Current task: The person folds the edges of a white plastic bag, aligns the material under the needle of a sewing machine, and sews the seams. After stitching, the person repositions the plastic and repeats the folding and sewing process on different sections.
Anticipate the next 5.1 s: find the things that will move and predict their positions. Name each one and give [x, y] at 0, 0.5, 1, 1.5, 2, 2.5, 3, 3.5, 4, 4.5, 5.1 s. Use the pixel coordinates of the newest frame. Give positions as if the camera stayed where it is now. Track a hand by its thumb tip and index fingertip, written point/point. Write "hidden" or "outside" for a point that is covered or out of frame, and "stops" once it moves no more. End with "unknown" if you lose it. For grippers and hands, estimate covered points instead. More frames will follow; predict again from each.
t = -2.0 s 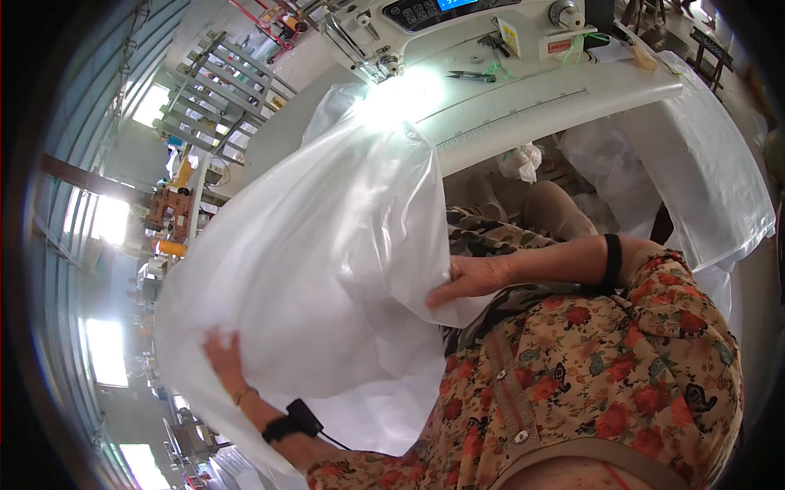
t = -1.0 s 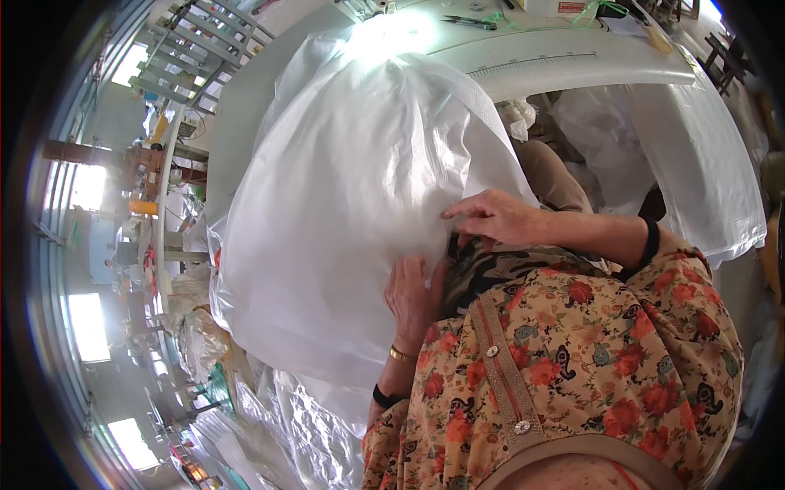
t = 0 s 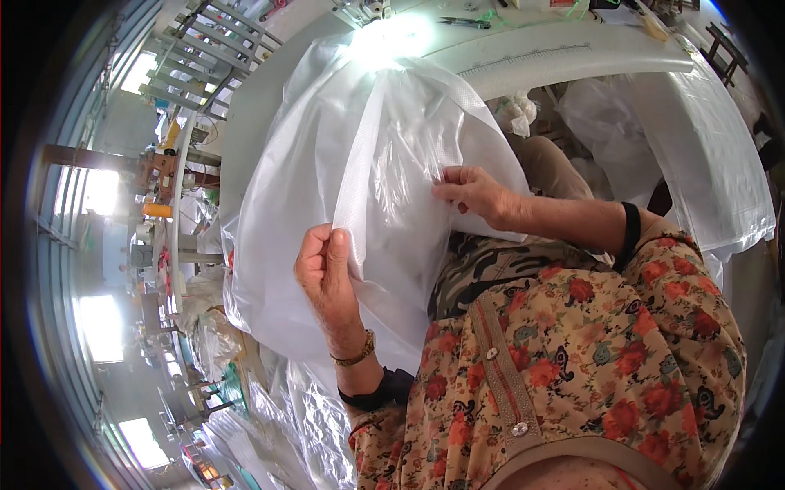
white woven plastic bag with clear liner: [356, 202] [354, 202] [357, 206] [344, 221] [341, 222] [351, 218] [364, 198] [354, 205] [348, 214] [334, 231] [344, 227]
left hand: [338, 233]/[347, 238] [336, 225]/[344, 236] [380, 227]/[383, 237] [372, 230]/[371, 244] [370, 236]/[369, 241] [421, 260]/[422, 261] [409, 251]/[418, 259] [382, 243]/[390, 239] [386, 235]/[394, 230] [424, 241]/[424, 243] [418, 249]/[417, 258]
right hand: [436, 189]/[432, 192] [425, 180]/[429, 182] [425, 216]/[421, 210] [437, 201]/[433, 173] [451, 254]/[454, 239] [438, 293]/[449, 275] [437, 305]/[438, 298] [511, 175]/[515, 154] [505, 187]/[515, 184] [457, 285]/[468, 272] [444, 315]/[444, 299]

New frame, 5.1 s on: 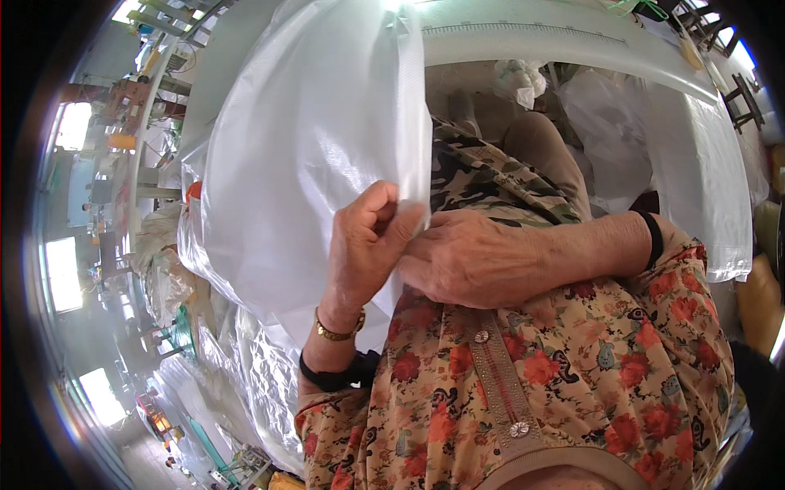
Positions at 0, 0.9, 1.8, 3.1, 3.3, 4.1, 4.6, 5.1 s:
white woven plastic bag with clear liner: [321, 165] [299, 112] [316, 133] [320, 111] [317, 105] [302, 124] [302, 106] [297, 128]
left hand: [405, 203]/[401, 213] [356, 234]/[364, 216] [434, 228]/[443, 217] [462, 197]/[468, 192] [447, 169]/[449, 166] [460, 110]/[455, 101] [431, 60]/[425, 53] [444, 82]/[421, 55]
right hand: [423, 283]/[426, 265] [358, 125]/[349, 110] [449, 158]/[438, 148] [440, 56]/[433, 31] [422, 36]/[423, 35] [437, 44]/[438, 41] [418, 21]/[420, 20] [421, 15]/outside

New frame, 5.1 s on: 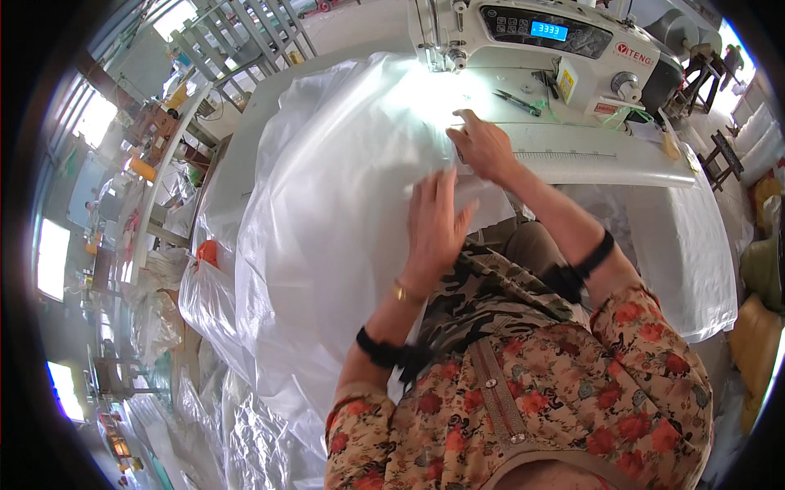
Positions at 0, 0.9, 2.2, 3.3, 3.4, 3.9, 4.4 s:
white woven plastic bag with clear liner: [337, 227] [358, 226] [388, 234] [367, 242] [366, 243] [356, 268] [348, 267]
left hand: [467, 205]/[451, 180] [375, 357]/[370, 338] [428, 287]/[421, 295] [436, 303]/[441, 300] [442, 305]/[445, 290] [455, 305]/[463, 270] [439, 246]/[446, 266]
right hand: [448, 137]/[458, 120] [511, 246]/[501, 267] [488, 267]/[487, 275] [503, 236]/[496, 245] [504, 234]/[498, 233] [475, 268]/[465, 252] [469, 275]/[451, 260]

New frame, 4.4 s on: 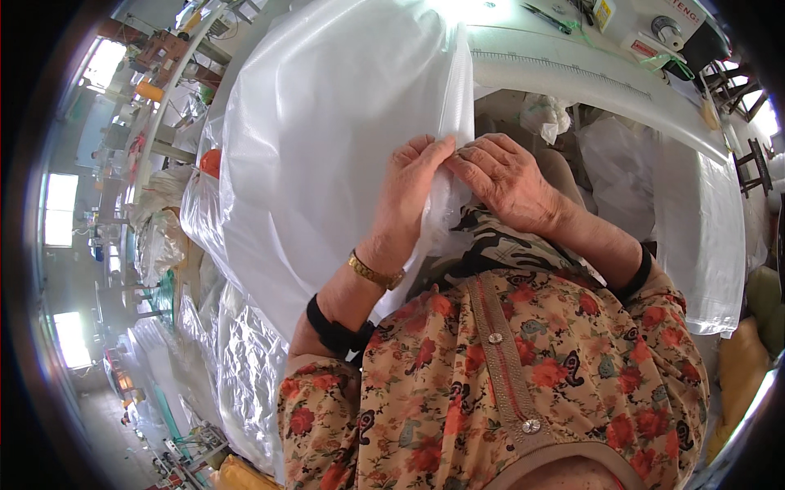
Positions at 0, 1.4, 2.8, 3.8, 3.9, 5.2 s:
white woven plastic bag with clear liner: [337, 147] [343, 116] [342, 110] [338, 110] [338, 107] [338, 92]
left hand: [445, 134]/[451, 160] [467, 153]/[464, 170] [494, 110]/[484, 119] [487, 77]/[484, 91] [487, 74]/[487, 90] [462, 123]/[465, 114]
right hand: [477, 176]/[457, 152] [464, 19]/[476, 29] [483, 32]/[480, 32] [472, 23]/[482, 35] [471, 22]/[481, 36] [480, 82]/[481, 79]

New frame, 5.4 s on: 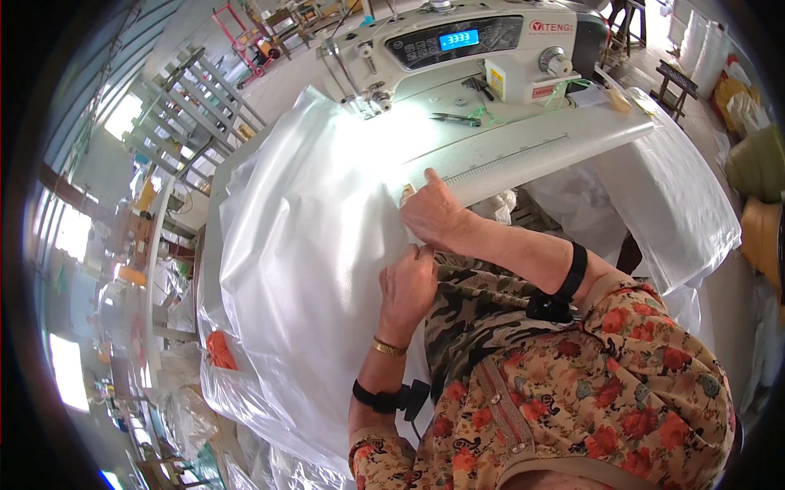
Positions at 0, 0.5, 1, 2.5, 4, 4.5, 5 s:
white woven plastic bag with clear liner: [319, 263] [304, 253] [305, 269] [301, 251] [316, 255] [302, 291] [303, 278]
left hand: [429, 263]/[426, 257] [389, 221]/[387, 218] [401, 205]/[398, 194] [383, 179]/[379, 185] [281, 278]/[270, 277] [188, 342]/[150, 327] [448, 363]/[434, 340]
right hand: [420, 216]/[424, 214] [399, 192]/[397, 189] [397, 148]/[398, 151] [408, 157]/[393, 152] [402, 153]/[388, 151] [426, 260]/[416, 242] [304, 332]/[322, 335]

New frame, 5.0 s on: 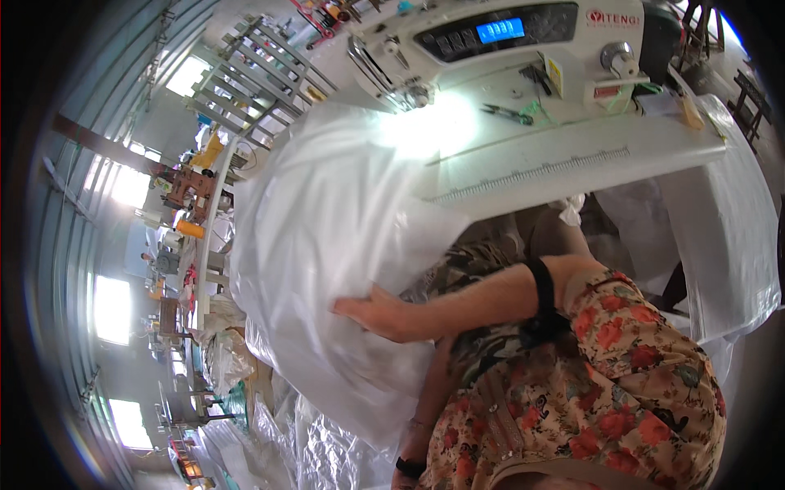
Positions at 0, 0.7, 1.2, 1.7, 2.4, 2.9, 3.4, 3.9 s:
white woven plastic bag with clear liner: [337, 263] [262, 281] [222, 261] [251, 289] [350, 295] [369, 285] [359, 290] [362, 274]
left hand: [463, 359]/[455, 334] [132, 410]/[115, 433] unknown
right hand: [327, 315]/[348, 316] [424, 238]/[408, 208] [372, 307]/[379, 288] [373, 406]/[384, 391] [463, 314]/[459, 312] [475, 312]/[467, 319] [461, 298]/[470, 305] [472, 306]/[489, 304]

